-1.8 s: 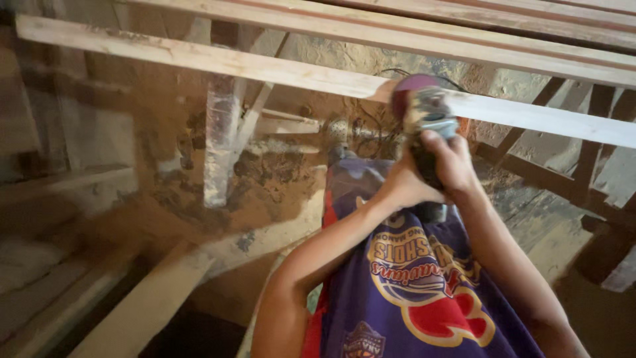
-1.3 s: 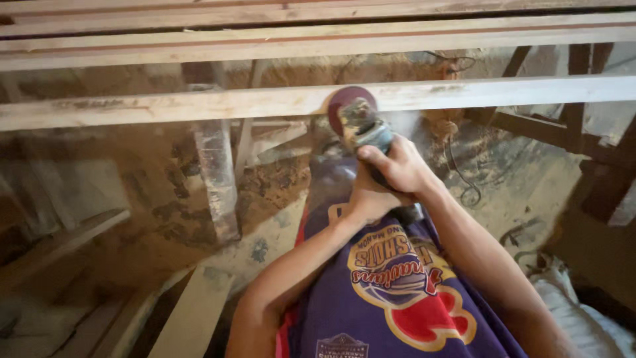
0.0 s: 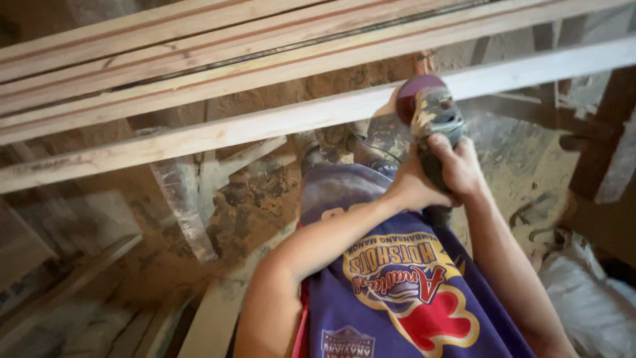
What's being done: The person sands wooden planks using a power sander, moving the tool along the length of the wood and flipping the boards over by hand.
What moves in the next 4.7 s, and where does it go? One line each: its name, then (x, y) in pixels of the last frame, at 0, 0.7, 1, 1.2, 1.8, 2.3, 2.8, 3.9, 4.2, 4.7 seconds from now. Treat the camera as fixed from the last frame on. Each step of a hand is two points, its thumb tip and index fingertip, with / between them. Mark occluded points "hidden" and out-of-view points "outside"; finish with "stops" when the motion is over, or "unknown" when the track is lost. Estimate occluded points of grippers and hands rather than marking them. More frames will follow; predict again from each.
angle grinder with maroon sanding disc: (435, 139) (339, 149) (314, 149) (354, 148) (466, 149) (487, 206) (479, 229) (408, 171) (412, 141) (344, 123)
long pale wooden plank: (318, 112) (318, 112) (318, 112) (318, 112) (318, 112) (467, 107) (445, 55) outside outside (275, 40)
left hand: (459, 201)/(430, 136) (380, 205)/(353, 158) (362, 205)/(335, 164) (391, 205)/(367, 161) (482, 212)/(473, 148) (359, 155)/(342, 137) (269, 87)/(269, 57) (172, 83)/(120, 40) (173, 82)/(116, 46) (256, 144)/(249, 137)
right hand: (434, 137)/(426, 136) (329, 158)/(333, 148) (302, 162)/(308, 146) (347, 158)/(349, 150) (465, 146)/(456, 140) (485, 201)/(484, 192) (469, 232)/(469, 219) (404, 177)/(403, 160) (420, 142)/(405, 131) (356, 108)/(343, 108)

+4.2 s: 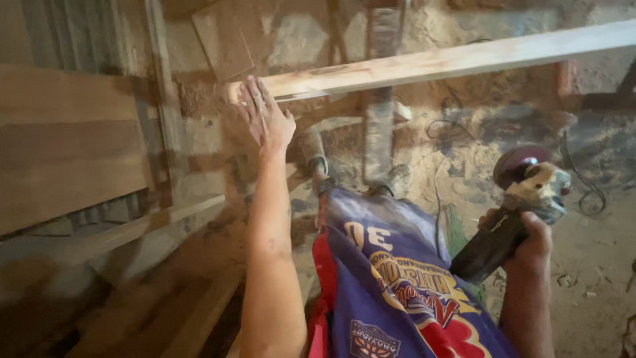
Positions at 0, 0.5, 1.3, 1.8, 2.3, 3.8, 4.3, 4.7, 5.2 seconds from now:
angle grinder with maroon sanding disc: (517, 214) (452, 185) (337, 168) (392, 170) (422, 174) (435, 178) (436, 173) (332, 173) (314, 182)
long pale wooden plank: (432, 66) (426, 146) stops
left hand: (287, 114)/(254, 80) (363, 188)/(355, 179) (389, 222)/(356, 179) (427, 231)/(397, 184) (434, 237)/(405, 189) (455, 239)/(423, 183) (439, 239)/(415, 186) (368, 238)/(336, 183) (363, 242)/(328, 197)
right hand: (528, 218)/(508, 201) (472, 176)/(451, 170) (326, 175)/(336, 167) (383, 176)/(387, 167) (419, 174)/(413, 173) (429, 181)/(428, 179) (434, 172)/(429, 168) (321, 181)/(327, 171) (305, 198)/(313, 186)

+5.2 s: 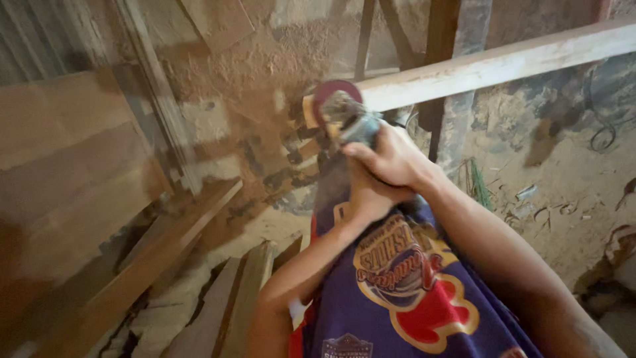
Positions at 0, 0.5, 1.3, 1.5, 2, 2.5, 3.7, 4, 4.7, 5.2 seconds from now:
angle grinder with maroon sanding disc: (354, 129) (484, 112) (440, 111) (400, 116) (378, 123) (487, 111) (557, 111) (507, 105) (484, 105) (513, 90)
left hand: (417, 191)/(369, 146) (518, 189)/(478, 133) (469, 189)/(430, 129) (444, 185)/(405, 132) (437, 184)/(401, 144) (517, 188)/(483, 135) (556, 190)/(522, 124) (526, 187)/(491, 117) (524, 175)/(483, 119) (552, 164)/(508, 109)
right hand: (347, 150)/(353, 135) (478, 123)/(476, 112) (432, 126)/(428, 118) (392, 132)/(393, 118) (375, 146)/(385, 111) (483, 126)/(482, 112) (564, 105)/(548, 103) (504, 109)/(494, 111) (478, 114)/(477, 102) (506, 99)/(505, 92)

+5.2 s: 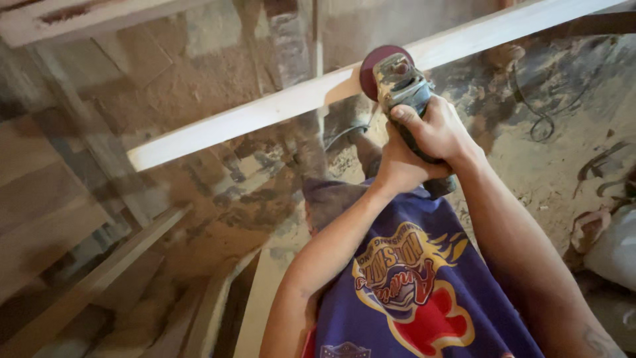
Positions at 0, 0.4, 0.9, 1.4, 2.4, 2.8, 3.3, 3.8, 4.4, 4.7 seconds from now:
angle grinder with maroon sanding disc: (404, 101) (437, 94) (476, 81) (387, 115) (462, 103) (363, 103) (233, 146) (215, 138) (325, 106) (386, 89)
left hand: (452, 165)/(408, 119) (479, 162)/(434, 112) (503, 151)/(453, 94) (425, 185)/(402, 139) (482, 181)/(448, 111) (411, 172)/(362, 123) (288, 183)/(244, 144) (277, 179)/(242, 137) (368, 169)/(343, 119) (416, 157)/(385, 98)
right hand: (396, 110)/(400, 103) (431, 101)/(434, 98) (473, 78)/(464, 80) (381, 128)/(385, 115) (457, 102)/(449, 104) (354, 109)/(360, 108) (218, 150)/(236, 140) (199, 148)/(221, 132) (314, 110)/(325, 105) (377, 90)/(383, 90)

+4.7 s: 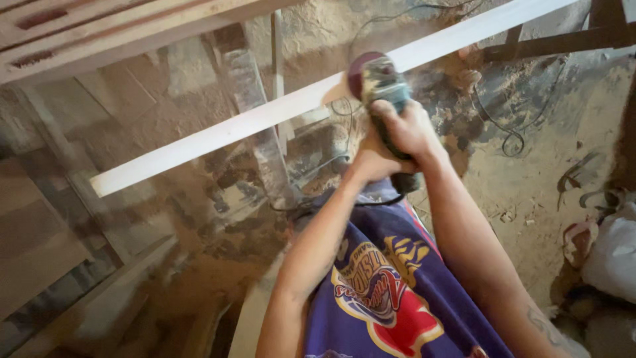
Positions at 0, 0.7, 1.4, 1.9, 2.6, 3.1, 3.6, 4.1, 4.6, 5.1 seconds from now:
angle grinder with maroon sanding disc: (386, 104) (392, 109) (256, 166) (385, 128) (461, 166) (471, 162) (489, 167) (492, 161) (480, 154) (481, 153)
long pale wooden plank: (333, 89) (333, 89) (333, 89) (333, 89) (333, 89) (409, 69) (452, 72) (427, 79) (386, 88) outside
left hand: (416, 166)/(384, 113) (419, 167)/(398, 122) (320, 198)/(304, 178) (398, 192)/(382, 154) (415, 143)/(409, 127) (348, 114)/(341, 75) (368, 128)/(368, 100) (353, 125)/(352, 95) (329, 119)/(330, 90) (317, 5)/(315, 4)
right hand: (379, 105)/(383, 106) (387, 110)/(388, 107) (259, 198)/(264, 162) (370, 144)/(402, 135) (448, 164)/(461, 156) (457, 158)/(476, 151) (482, 164)/(490, 161) (491, 160)/(491, 154) (480, 150)/(478, 140) (482, 147)/(485, 138)

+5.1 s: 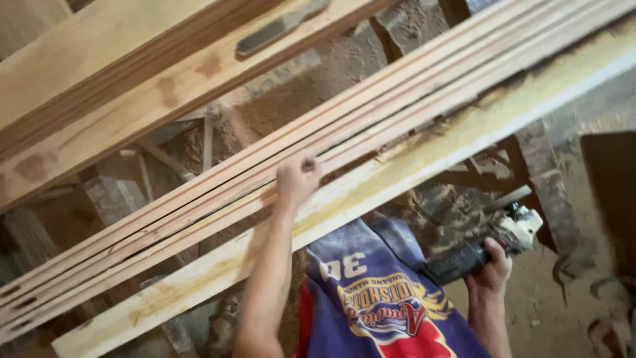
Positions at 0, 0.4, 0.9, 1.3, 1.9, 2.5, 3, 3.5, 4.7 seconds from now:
angle grinder with maroon sanding disc: (489, 247) (484, 254) (479, 255) (475, 257) (484, 243) (388, 267) (279, 326) (228, 329) (149, 331)
long pale wooden plank: (348, 197) (348, 197) (348, 197) (348, 197) (341, 221) (329, 265) (329, 265) (236, 268) (154, 290)
wire brush with wooden handle: (281, 29) (287, 33) (276, 17) outside hidden hidden hidden hidden hidden
left hand: (317, 163)/(315, 161) (272, 60)/(248, 27) (247, 32)/(240, 7) (212, 18)/outside (340, 251)/(341, 254) (419, 314)/(395, 258) (321, 325)/(310, 310) (258, 316)/(253, 307) (183, 313)/(166, 306)
right hand: (488, 242)/(488, 231) (482, 255)/(486, 244) (478, 250)/(477, 241) (476, 251)/(477, 235) (490, 248)/(478, 233) (397, 294)/(389, 255) (373, 227)/(362, 236) (341, 201)/(331, 183) (337, 211)/(325, 190)

